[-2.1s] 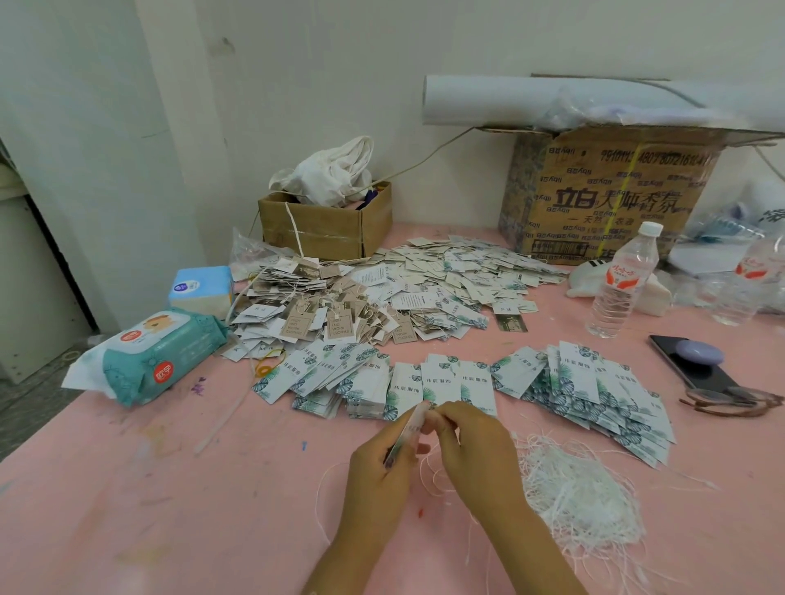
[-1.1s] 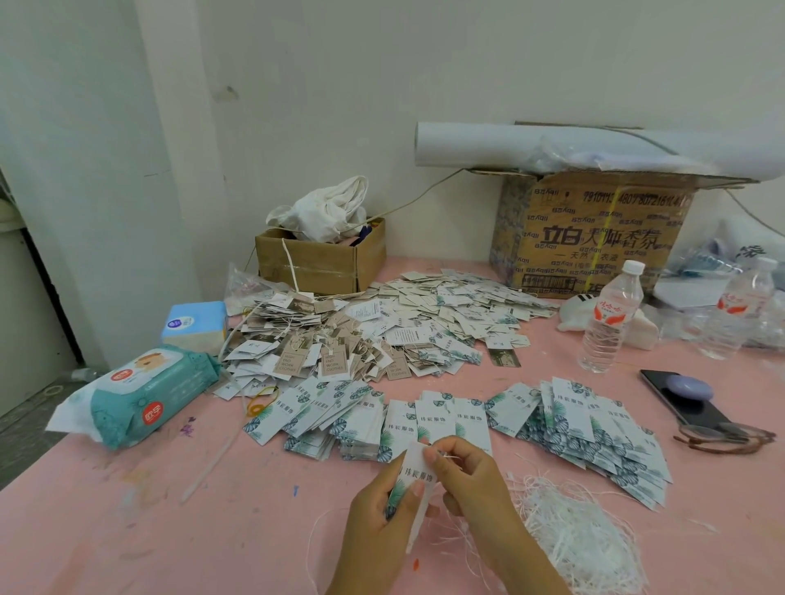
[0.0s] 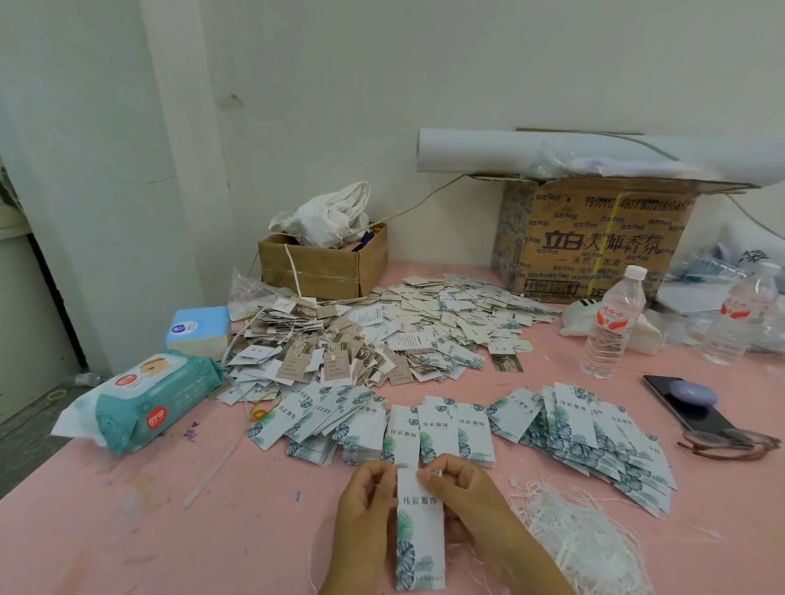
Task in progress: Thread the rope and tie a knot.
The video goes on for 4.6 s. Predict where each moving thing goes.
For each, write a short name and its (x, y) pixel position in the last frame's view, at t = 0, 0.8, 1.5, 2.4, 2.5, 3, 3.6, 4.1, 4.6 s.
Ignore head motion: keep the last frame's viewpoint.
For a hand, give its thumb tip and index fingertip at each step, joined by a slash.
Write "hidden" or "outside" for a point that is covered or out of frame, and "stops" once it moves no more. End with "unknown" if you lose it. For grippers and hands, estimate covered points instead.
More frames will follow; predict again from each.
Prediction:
white paper tag with green leaf print: (420, 530) (410, 540) (415, 559) (417, 561) (417, 561) (419, 557) (419, 552) (423, 549) (426, 550)
thin white tag string: hidden (398, 479) (410, 474) (408, 476) (409, 476) (410, 478) (408, 479) (405, 472) (416, 481)
left hand: (394, 476)/(402, 477) (367, 462)/(375, 467) (407, 476)/(408, 477) (408, 477)/(407, 472) (411, 477)/(410, 472) (418, 489)/(413, 479) (415, 490)/(410, 479) (416, 487)/(405, 461) (422, 495)/(411, 485)
right hand: (414, 477)/(418, 483) (429, 462)/(420, 449) (424, 468)/(419, 462) (403, 479)/(414, 479) (403, 479)/(414, 480) (407, 471)/(412, 478) (404, 478)/(410, 480) (405, 470)/(411, 479) (415, 471)/(414, 479)

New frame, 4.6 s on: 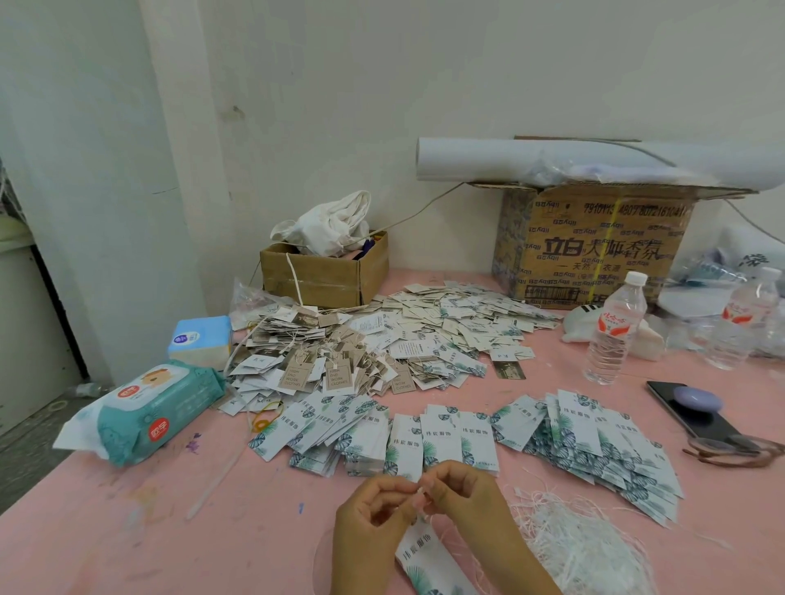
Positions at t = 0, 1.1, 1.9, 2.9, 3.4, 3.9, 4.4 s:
thin white tag string: (420, 492) (414, 491) (412, 489) (412, 487) (412, 486) (413, 489) (416, 510)
left hand: (426, 506)/(415, 496) (418, 508)/(406, 495) (413, 495)/(412, 490) (411, 494)/(411, 492) (412, 494)/(414, 493) (418, 502)/(415, 495) (433, 522)/(416, 508)

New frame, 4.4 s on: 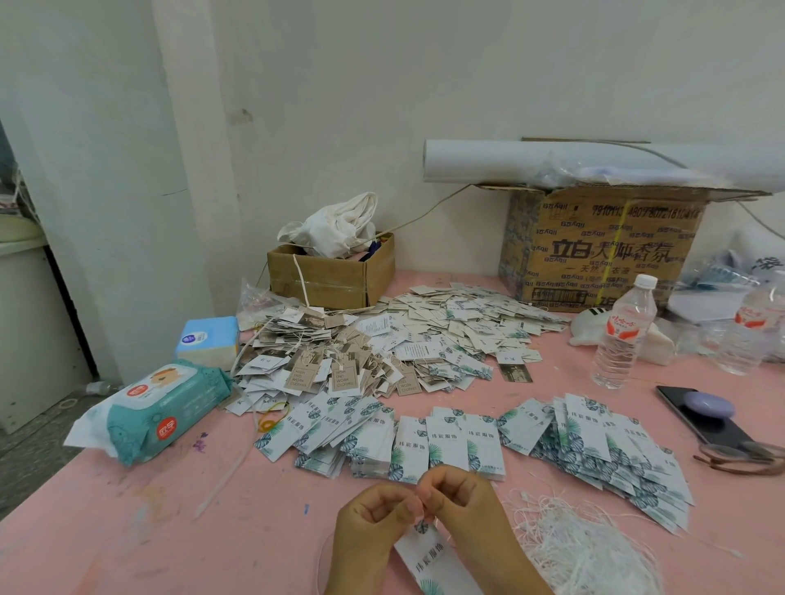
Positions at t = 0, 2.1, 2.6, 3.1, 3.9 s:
white paper tag with green leaf print: (434, 564) (426, 494) (436, 469) (439, 470) (490, 435)
thin white tag string: (422, 513) (355, 473) (367, 468) (393, 470) hidden
left hand: (439, 525)/(422, 511) (286, 472)/(304, 472) (367, 470)/(367, 462) (391, 493)/(391, 476) (392, 490)/(405, 474)
right hand: (412, 492)/(415, 498) (436, 480)/(436, 496) (450, 472)/(452, 482) (451, 472)/(455, 479) (504, 447)/(499, 450)

